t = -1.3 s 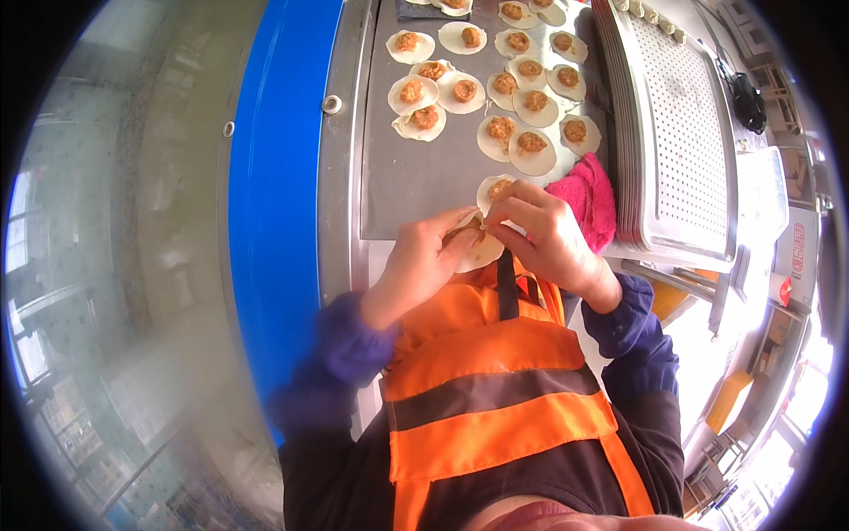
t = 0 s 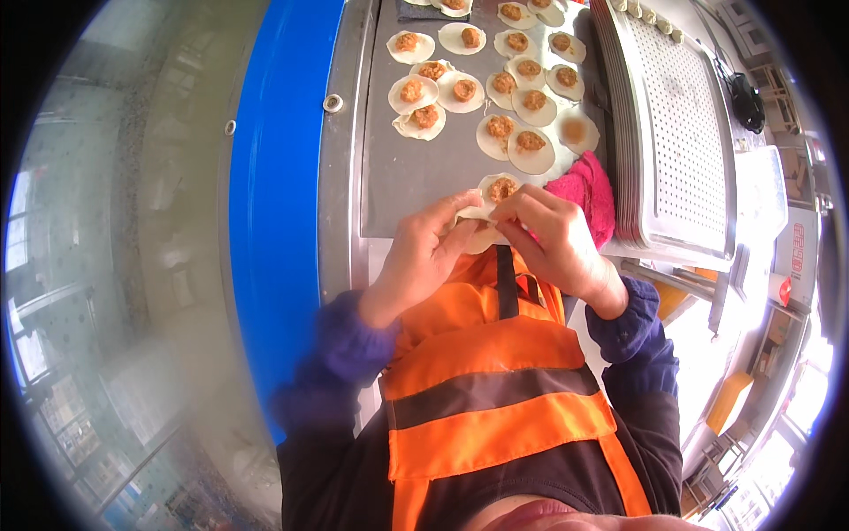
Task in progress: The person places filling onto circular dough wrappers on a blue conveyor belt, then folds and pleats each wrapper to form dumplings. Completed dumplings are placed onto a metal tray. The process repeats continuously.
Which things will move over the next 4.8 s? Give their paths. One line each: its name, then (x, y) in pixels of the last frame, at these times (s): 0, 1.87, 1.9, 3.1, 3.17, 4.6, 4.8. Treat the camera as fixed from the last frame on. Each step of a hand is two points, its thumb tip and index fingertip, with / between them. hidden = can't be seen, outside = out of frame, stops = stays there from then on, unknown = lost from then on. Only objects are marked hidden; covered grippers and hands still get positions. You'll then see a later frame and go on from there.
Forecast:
white dough dumpling with meat filling: (480, 230) (459, 216) (460, 215) (481, 218) (481, 218) (484, 225) (484, 227)
left hand: (475, 223)/(481, 200) (428, 167)/(481, 183) (430, 166)/(485, 185) (466, 174)/(496, 202) (463, 174)/(496, 201) (457, 176)/(493, 209) (464, 175)/(495, 207)
right hand: (507, 221)/(507, 210) (487, 216)/(490, 207) (487, 211)/(490, 204) (490, 221)/(493, 199) (491, 221)/(491, 197) (507, 226)/(506, 218) (505, 233)/(500, 221)

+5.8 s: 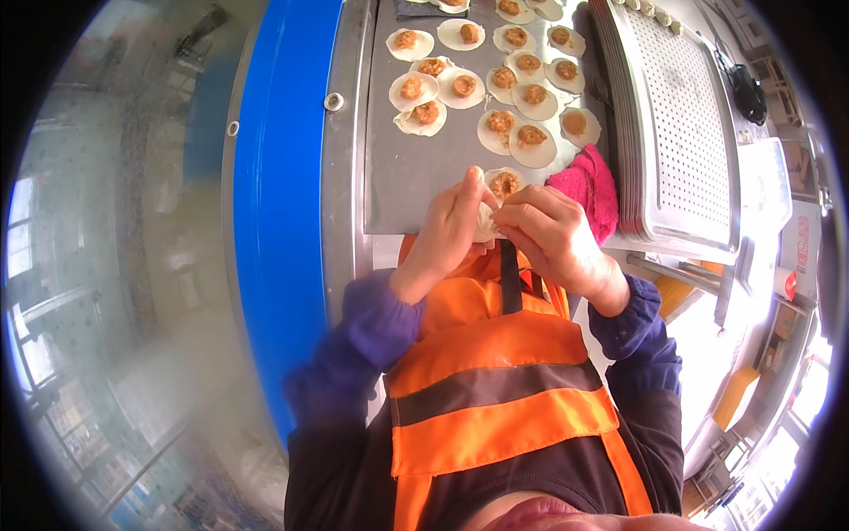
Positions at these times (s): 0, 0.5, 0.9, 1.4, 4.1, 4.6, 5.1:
white dough dumpling with meat filling: (487, 222) (492, 214) (494, 219) (494, 200) (683, 26) stops
white dough dumpling with meat filling: hidden hidden hidden hidden (271, 210) (412, 194) (302, 235)
left hand: (469, 164)/(495, 212) (485, 163)/(506, 201) (498, 160)/(516, 208) (481, 150)/(509, 193) (273, 201)/(262, 197) (402, 179)/(417, 170) (281, 235)/(299, 220)
right hand: (508, 227)/(505, 214) (518, 227)/(515, 210) (524, 231)/(521, 217) (519, 206)/(521, 197) (619, 66)/(629, 45) (455, 156)/(444, 160) (304, 43)/(321, 40)

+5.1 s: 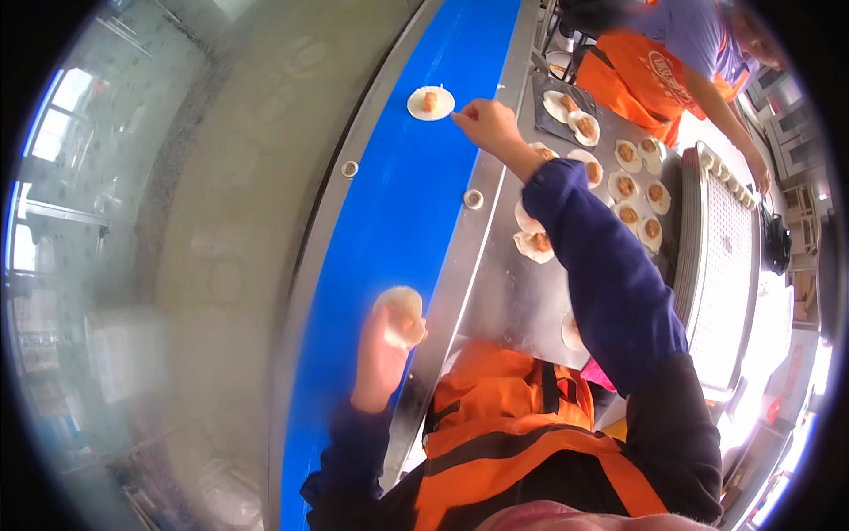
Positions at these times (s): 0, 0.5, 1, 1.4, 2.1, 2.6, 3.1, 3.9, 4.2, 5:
white dough dumpling with meat filling: (401, 316) (403, 324) (400, 331) (449, 332) (541, 347) (564, 357) (572, 352) (579, 346) (592, 339) (575, 347)
white dough dumpling with meat filling: (430, 102) (412, 144) (389, 192) (499, 305) (518, 308) stops
left hand: (380, 309)/(398, 299) (380, 318)/(396, 307) (389, 327)/(397, 312) (448, 331)/(451, 316) (546, 349)/(547, 327) (565, 351)/(570, 333) (576, 352)/(579, 329) (584, 346)/(591, 323) (579, 344)/(591, 317) (564, 344)/(584, 318)
right hand: (454, 118)/(465, 119) (409, 139)/(411, 120) (387, 194)/(397, 182) (498, 298)/(501, 290) (561, 342)/(565, 335) (585, 353)/(588, 342) (594, 352)/(597, 345) (604, 352)/(607, 346) (595, 353)/(599, 348) (586, 357)/(589, 348)

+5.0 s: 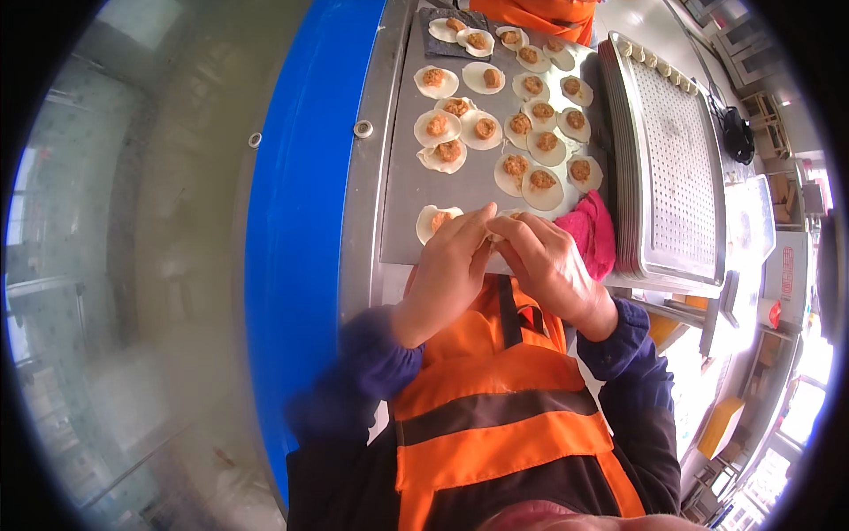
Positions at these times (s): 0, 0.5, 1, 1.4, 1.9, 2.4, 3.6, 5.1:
white dough dumpling with meat filling: (492, 239) (500, 237) (521, 239) (533, 238) (537, 238) (560, 250) (680, 196) (707, 97)
left hand: (482, 240)/(494, 205) (462, 213)/(493, 200) (495, 195)/(519, 230) (503, 195)/(521, 226) (513, 195)/(524, 227) (541, 204)/(542, 241) (633, 154)/(640, 183) (446, 213)/(438, 214)
right hand: (509, 247)/(504, 233) (518, 241)/(517, 233) (526, 247)/(526, 236) (532, 246)/(534, 237) (536, 249)/(541, 237) (552, 257)/(558, 251) (648, 210)/(667, 176) (704, 131)/(704, 109)

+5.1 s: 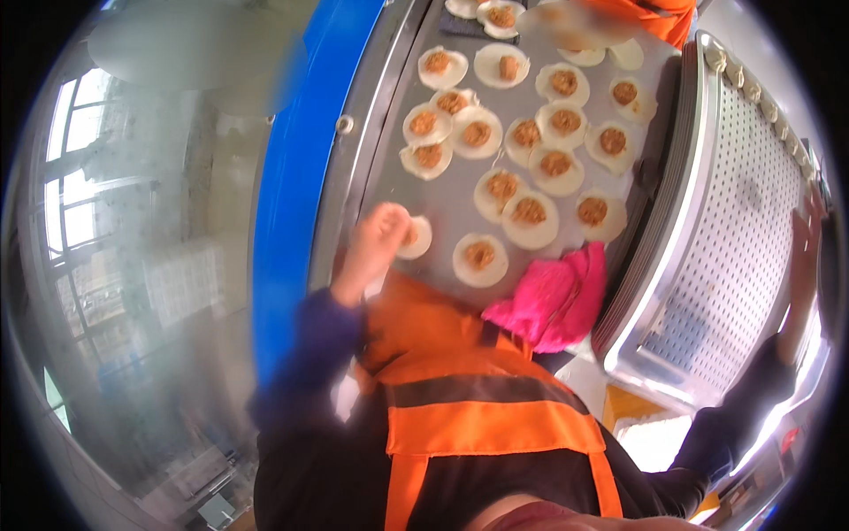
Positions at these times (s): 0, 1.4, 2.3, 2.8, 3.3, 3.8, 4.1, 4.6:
white dough dumpling with meat filling: (411, 236) (388, 297) (410, 310) (416, 312) (415, 309) (405, 305) (403, 310) (384, 307)
left hand: (410, 222)/(409, 218) (418, 273)/(428, 259) (448, 296)/(464, 268) (447, 291)/(464, 266) (444, 290)/(463, 264) (430, 282)/(450, 264) (428, 280)/(444, 264) (401, 237)/(449, 268)
right hand: (790, 225)/(801, 195) (440, 287)/(446, 280) (463, 307)/(461, 303) (452, 307)/(447, 298) (454, 309)/(446, 302) (448, 314)/(442, 307) (442, 316)/(438, 307) (423, 305)/(428, 302)

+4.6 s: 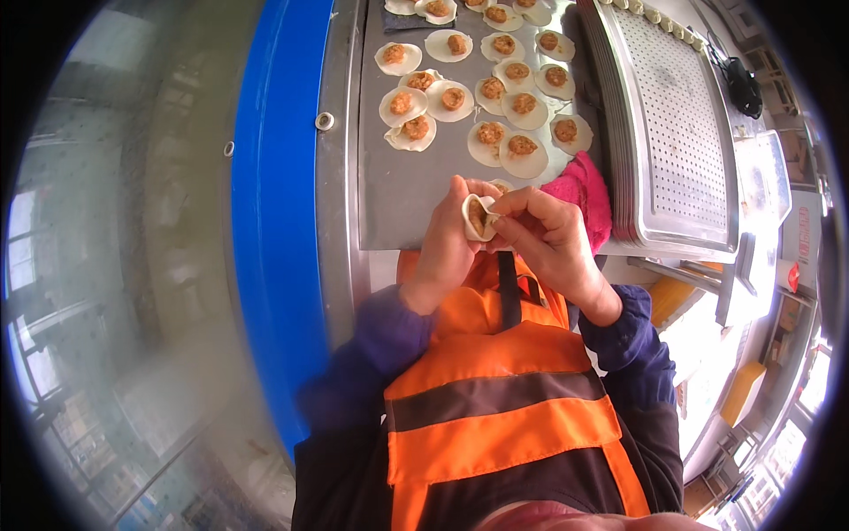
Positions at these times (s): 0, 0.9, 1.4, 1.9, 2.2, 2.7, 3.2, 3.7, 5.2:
white dough dumpling with meat filling: (479, 218) (490, 231) (488, 225) (495, 231) (496, 232) (495, 228) (506, 226) (524, 214) (633, 154)
left hand: (443, 176)/(495, 192) (470, 178)/(502, 211) (460, 181)/(498, 213) (477, 191)/(499, 212) (482, 194)/(499, 217) (474, 175)/(502, 215) (495, 177)/(512, 208) (508, 157)/(531, 199) (614, 98)/(634, 132)
right hand: (497, 224)/(500, 219) (511, 239)/(508, 231) (512, 230)/(513, 223) (514, 236)/(514, 226) (516, 236)/(515, 227) (518, 237)/(522, 225) (528, 240)/(531, 226) (552, 229)/(550, 204) (638, 181)/(653, 130)

